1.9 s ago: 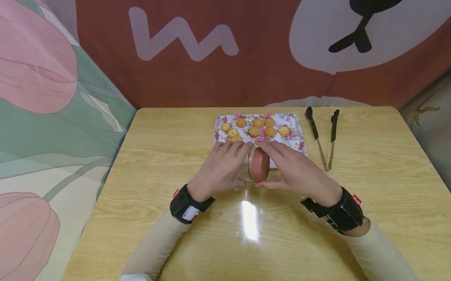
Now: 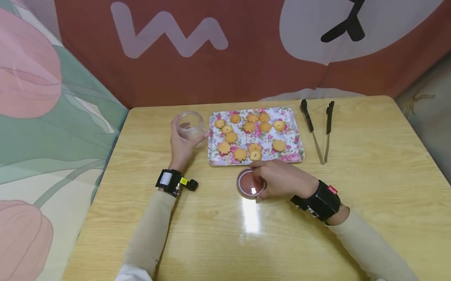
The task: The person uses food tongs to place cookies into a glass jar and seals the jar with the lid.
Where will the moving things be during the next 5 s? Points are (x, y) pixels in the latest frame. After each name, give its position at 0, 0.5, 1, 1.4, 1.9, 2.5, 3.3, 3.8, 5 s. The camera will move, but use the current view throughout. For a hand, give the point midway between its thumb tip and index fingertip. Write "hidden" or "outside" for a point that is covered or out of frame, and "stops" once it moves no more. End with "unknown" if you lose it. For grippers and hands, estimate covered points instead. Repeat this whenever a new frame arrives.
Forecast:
black-tipped food tongs: (319, 130) (319, 130) (319, 130) (319, 130) (321, 127) (323, 123) (322, 105) (299, 140) (289, 143)
right hand: (258, 194) (254, 192) (291, 126) (324, 129) (316, 136) (323, 131) (322, 112) (308, 146) (304, 154)

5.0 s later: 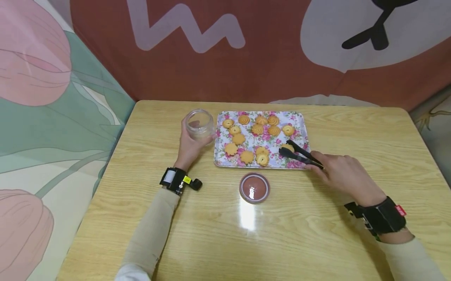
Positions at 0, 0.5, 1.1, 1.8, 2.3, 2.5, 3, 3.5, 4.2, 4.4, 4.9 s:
black-tipped food tongs: (309, 158) (306, 158) (295, 150) (276, 137) (260, 134) (251, 133) (227, 128) (215, 125) (213, 125) (213, 125) (220, 120)
round golden cookie: (288, 148) (286, 148) (277, 137) (260, 124) (244, 120) (236, 120) (215, 114) (201, 114) (199, 135) stops
right hand: (313, 163) (311, 161) (302, 152) (285, 139) (270, 137) (262, 137) (238, 127) (225, 126) (224, 125) (223, 125) (231, 120)

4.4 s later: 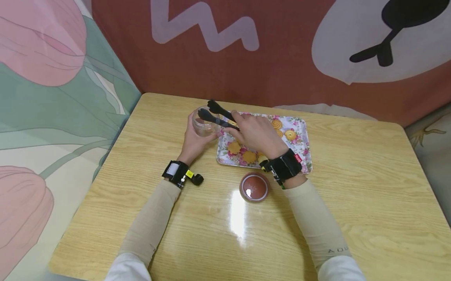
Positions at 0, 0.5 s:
black-tipped food tongs: (229, 121) (238, 116)

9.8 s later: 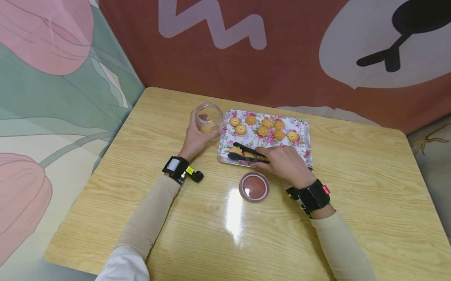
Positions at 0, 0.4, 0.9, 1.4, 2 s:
black-tipped food tongs: (257, 156) (258, 154) (257, 141) (250, 131) (236, 117)
flower-shaped golden cookie: (236, 151) (237, 148) (236, 133) (227, 121) (214, 108)
right hand: (258, 162) (258, 159) (257, 144) (250, 135) (237, 121)

